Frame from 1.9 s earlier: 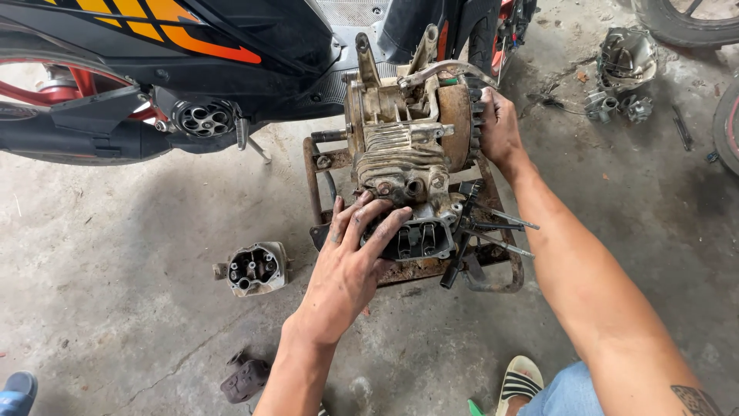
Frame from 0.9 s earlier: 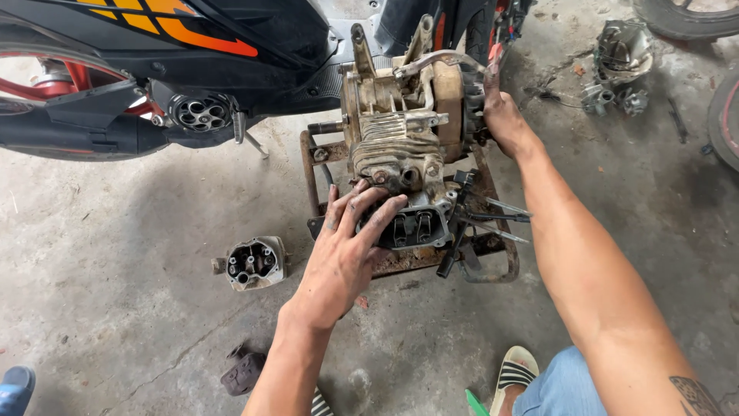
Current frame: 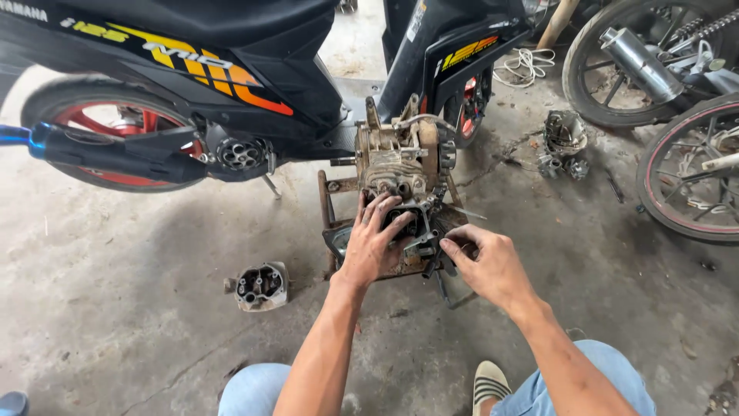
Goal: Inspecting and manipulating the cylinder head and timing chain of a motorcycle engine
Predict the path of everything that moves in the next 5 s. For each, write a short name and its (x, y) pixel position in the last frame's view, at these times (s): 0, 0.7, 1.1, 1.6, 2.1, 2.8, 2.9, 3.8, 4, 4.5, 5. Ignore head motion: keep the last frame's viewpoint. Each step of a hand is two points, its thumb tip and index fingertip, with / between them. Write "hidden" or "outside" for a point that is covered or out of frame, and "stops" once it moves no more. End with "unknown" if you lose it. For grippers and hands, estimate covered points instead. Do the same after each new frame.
right hand: (445, 244)/(447, 239) (418, 243)/(424, 228) (414, 240)/(421, 222) (412, 239)/(424, 234) (412, 238)/(425, 234) (412, 243)/(423, 231) (412, 242)/(423, 230) (414, 240)/(428, 234) stops

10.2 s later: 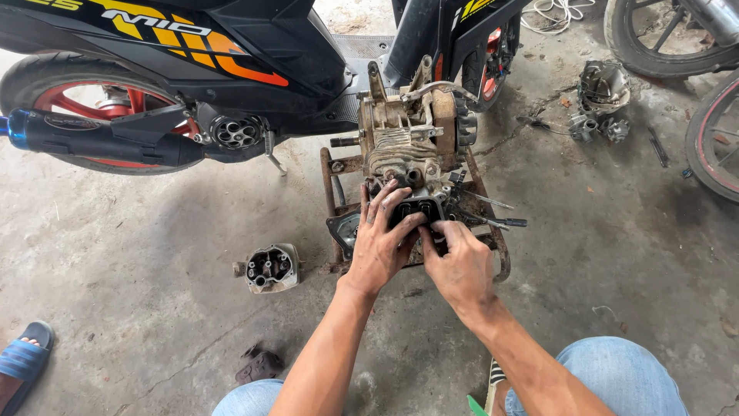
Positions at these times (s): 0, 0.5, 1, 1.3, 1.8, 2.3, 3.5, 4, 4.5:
left hand: (420, 228)/(424, 216) (422, 227)/(425, 215) (418, 230)/(425, 214) (415, 232)/(425, 203) (407, 237)/(426, 203) (411, 232)/(425, 203) (418, 234)/(426, 204) (408, 237)/(424, 202) (414, 230)/(425, 202)

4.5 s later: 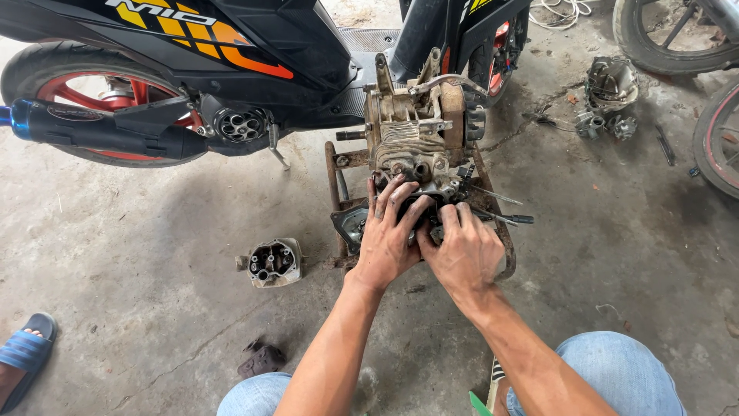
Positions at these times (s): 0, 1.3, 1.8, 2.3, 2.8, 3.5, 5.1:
right hand: (423, 225)/(444, 221) (423, 224)/(446, 222) (432, 237)/(442, 230) (438, 232)/(442, 231) (434, 234)/(446, 227) (434, 223)/(445, 207) (475, 100)/(465, 104)

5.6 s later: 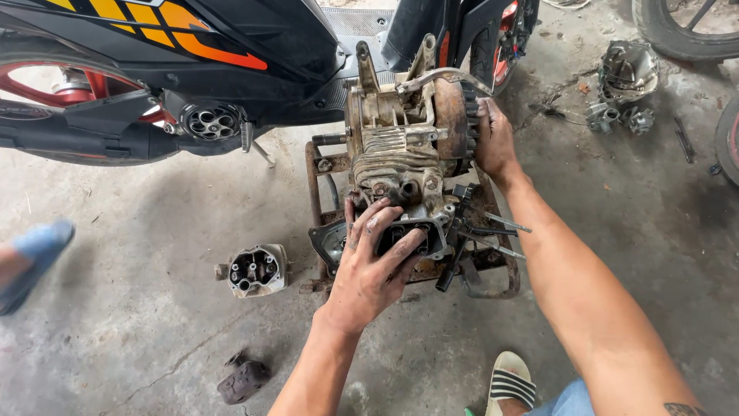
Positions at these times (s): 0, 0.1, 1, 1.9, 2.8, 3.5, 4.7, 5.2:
right hand: (475, 102)/(464, 109) (473, 98)/(461, 112) (476, 96)/(459, 107) (473, 104)/(465, 125) (478, 101)/(469, 121) (484, 124)/(485, 138) (472, 102)/(466, 125) (476, 97)/(465, 103)

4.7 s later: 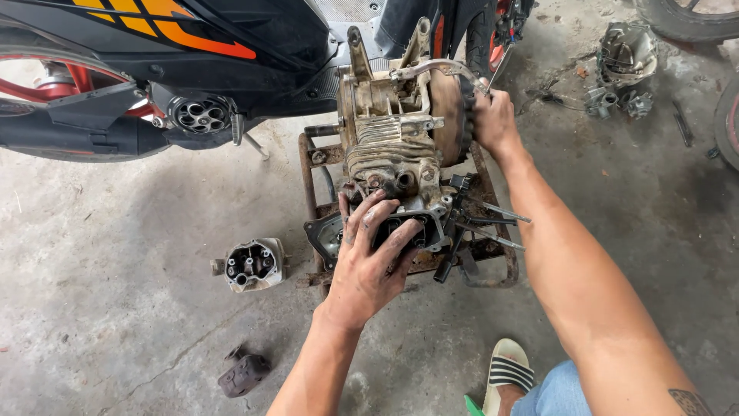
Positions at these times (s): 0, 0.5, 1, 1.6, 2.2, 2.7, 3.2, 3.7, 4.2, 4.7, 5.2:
left hand: (416, 244)/(422, 223) (416, 243)/(425, 218) (413, 246)/(422, 224) (413, 243)/(421, 221) (416, 247)/(421, 220) (415, 256)/(417, 222) (403, 273)/(408, 211) (404, 273)/(414, 214) (411, 255)/(425, 227) (407, 259)/(425, 225) (405, 260)/(423, 226)
right hand: (474, 92)/(469, 115) (478, 86)/(467, 92) (472, 98)/(473, 120) (467, 95)/(463, 118) (486, 96)/(495, 123) (438, 278)/(446, 261) (417, 257)/(435, 250) (418, 254)/(439, 248) (432, 259)/(445, 247) (419, 255)/(434, 246) (420, 252)/(434, 245)

